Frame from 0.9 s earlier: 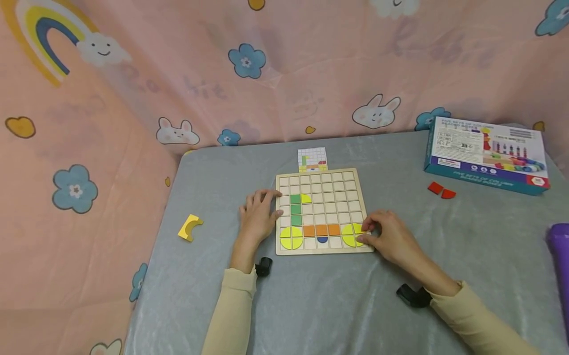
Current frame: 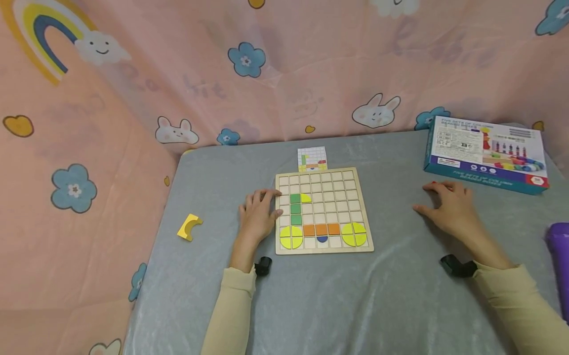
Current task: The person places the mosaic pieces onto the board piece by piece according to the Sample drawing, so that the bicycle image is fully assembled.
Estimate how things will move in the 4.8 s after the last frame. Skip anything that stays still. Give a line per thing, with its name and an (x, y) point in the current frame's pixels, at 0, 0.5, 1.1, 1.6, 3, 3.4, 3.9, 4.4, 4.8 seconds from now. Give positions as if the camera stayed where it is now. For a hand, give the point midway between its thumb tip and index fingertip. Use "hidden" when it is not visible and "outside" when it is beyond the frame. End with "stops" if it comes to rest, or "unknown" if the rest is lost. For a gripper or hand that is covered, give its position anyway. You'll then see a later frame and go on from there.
red square mosaic tile: (432, 189) (430, 190) (423, 194) (389, 203) (356, 216) stops
right hand: (426, 197) (434, 197) (430, 194) (396, 202) (363, 213) (373, 211) (416, 199) (443, 193) (452, 193)

